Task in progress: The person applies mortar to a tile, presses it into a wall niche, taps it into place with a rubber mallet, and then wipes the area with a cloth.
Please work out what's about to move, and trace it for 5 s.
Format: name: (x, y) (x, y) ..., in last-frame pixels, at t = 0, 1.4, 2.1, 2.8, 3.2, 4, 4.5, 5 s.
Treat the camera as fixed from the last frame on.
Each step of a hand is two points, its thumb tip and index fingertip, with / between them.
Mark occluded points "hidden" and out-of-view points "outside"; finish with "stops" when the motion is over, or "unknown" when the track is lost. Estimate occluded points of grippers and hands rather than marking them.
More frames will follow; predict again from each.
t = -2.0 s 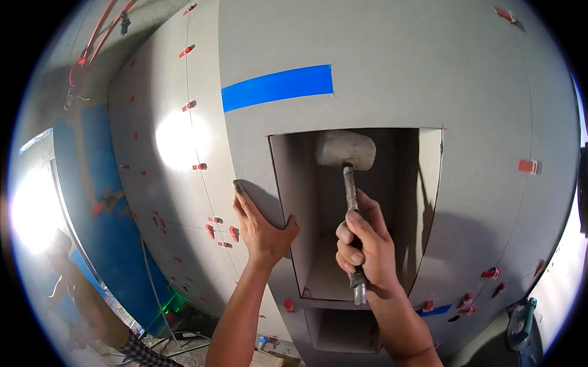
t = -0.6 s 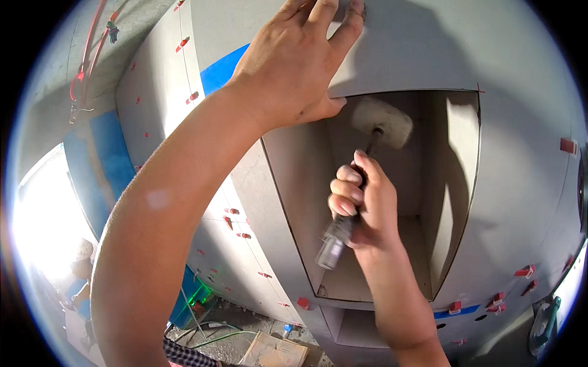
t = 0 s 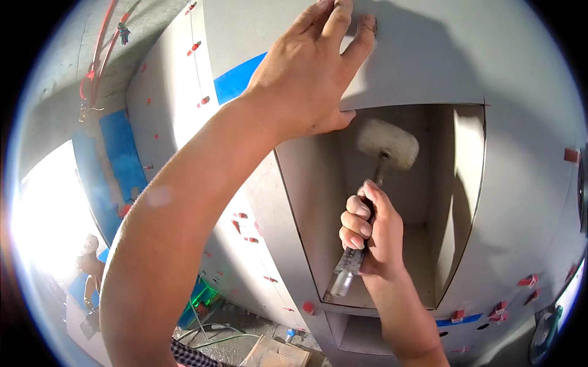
white rubber mallet with metal handle: (379, 173) (414, 182) (396, 151) (392, 149) (402, 154) (413, 170) (414, 172) (410, 157)
left hand: (346, 91)/(358, 22) (377, 101)/(367, 17) (430, 109)/(393, 0) (426, 105)/(395, 3) (414, 93)/(405, 7) (402, 107)/(394, 17) (398, 97)/(392, 18) (389, 98)/(386, 19)
right hand: (372, 179)/(370, 195) (408, 188)/(400, 204) (393, 154)/(384, 164) (390, 155)/(385, 169) (388, 158)/(383, 169) (415, 178)/(405, 195) (416, 176)/(414, 196) (410, 161)/(404, 179)

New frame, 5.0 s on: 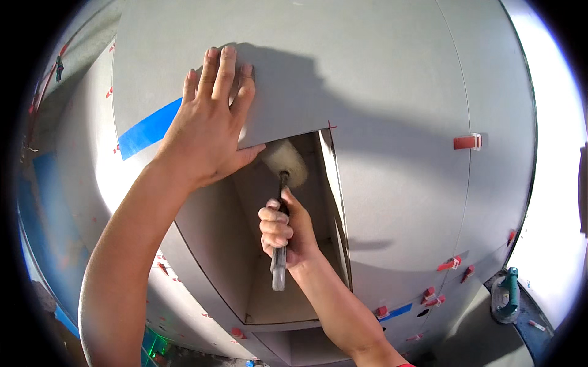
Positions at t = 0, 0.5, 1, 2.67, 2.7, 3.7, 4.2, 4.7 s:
white rubber mallet with metal handle: (284, 186) (284, 198) (272, 193) (319, 291) (318, 286) (256, 187) (258, 191) (249, 187)
left hand: (252, 140)/(244, 68) (229, 125)/(233, 72) (228, 149)/(234, 72) (244, 158)/(242, 141) (246, 165)/(245, 149) (183, 141)/(167, 93) unknown
right hand: (287, 189)/(279, 208) (286, 196)/(281, 212) (278, 195)/(270, 214) (340, 301)/(349, 326) (335, 291)/(342, 317) (261, 183)/(255, 203) (258, 188)/(254, 205) (250, 190)/(250, 207)

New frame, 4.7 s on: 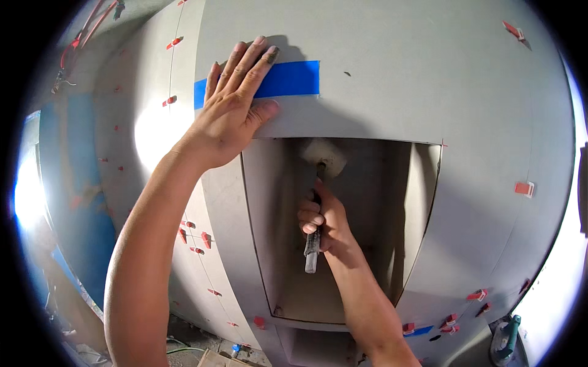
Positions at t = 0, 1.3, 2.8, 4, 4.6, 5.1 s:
white rubber mallet with metal handle: (320, 176) (312, 181) (305, 224) (478, 349) (512, 335) (497, 322)
left hand: (274, 101)/(274, 54) (267, 138)/(271, 53) (234, 132)/(272, 52) (362, 157)/(365, 147) (359, 133)/(357, 122) (360, 148)/(368, 138)
right hand: (320, 179)/(316, 197) (310, 191)/(308, 206) (301, 234)/(293, 252) outside outside outside

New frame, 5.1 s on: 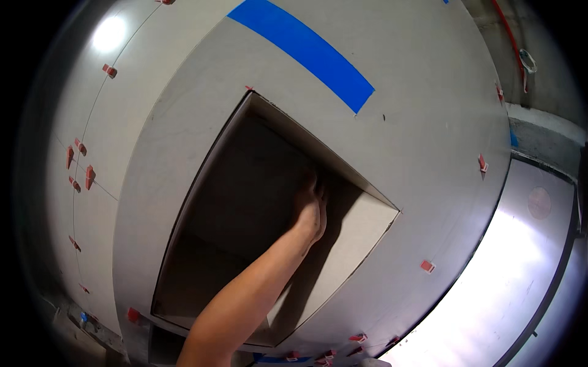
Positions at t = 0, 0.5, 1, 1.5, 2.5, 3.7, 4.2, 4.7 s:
white rubber mallet with metal handle: (374, 363) hidden hidden hidden hidden outside (244, 310) (226, 302)
left hand: (312, 172)/(315, 166) (365, 163)/(359, 155) (411, 190)/(331, 148) (402, 282)/(375, 218) outside (177, 241)/(135, 157) (172, 236)/(146, 164) (172, 235)/(145, 162)
right hand: outside outside outside outside outside outside (255, 338)/(251, 312) (236, 325)/(233, 311)

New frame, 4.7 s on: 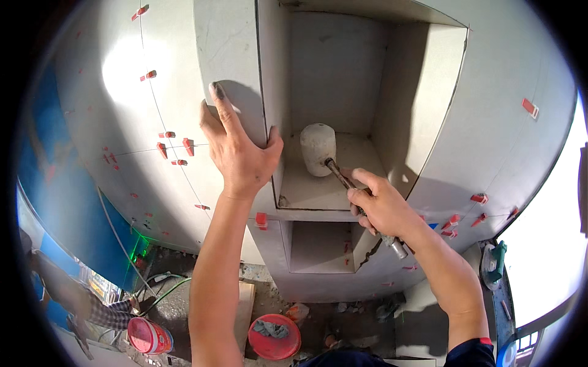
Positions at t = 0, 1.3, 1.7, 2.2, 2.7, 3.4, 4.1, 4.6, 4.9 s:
white rubber mallet with metal handle: (339, 174) (332, 166) (329, 166) (331, 153) (330, 147) (324, 168) (323, 177) stops
right hand: (352, 194)/(349, 182) (343, 187)/(348, 191) (342, 182)/(340, 181) (340, 165)/(331, 152) (338, 165)/(331, 150) (336, 186)/(335, 184) (336, 192)/(338, 193) (340, 194)/(343, 199) (340, 197)/(336, 195)

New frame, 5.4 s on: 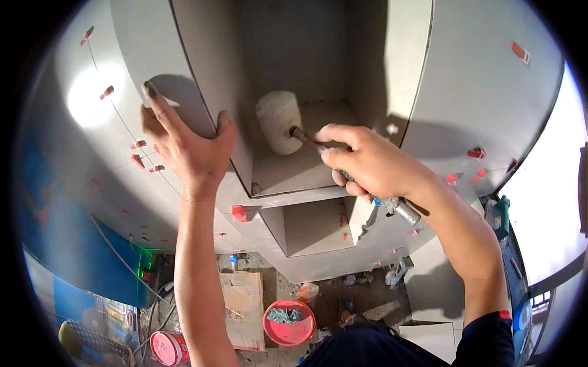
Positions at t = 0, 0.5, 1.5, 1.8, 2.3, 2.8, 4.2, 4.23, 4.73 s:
white rubber mallet with metal handle: (307, 140) (310, 148) (355, 142) (361, 139) (351, 142) (338, 135) (298, 157) (298, 157) (300, 135)
left hand: (217, 118)/(149, 85) (214, 114)/(146, 87) (334, 198)/(317, 171) (334, 197)/(319, 169) (336, 196)/(321, 168) (349, 195)/(324, 168) (350, 195)/(324, 167) (350, 195)/(324, 168) (354, 199)/(324, 170)
right hand: (327, 161)/(320, 152) (324, 157)/(323, 158) (373, 161)/(362, 145) (379, 159)/(370, 144) (365, 156)/(358, 143) (355, 149)/(350, 135) (321, 167)/(313, 154) (320, 167)/(314, 153) (317, 152)/(311, 141)

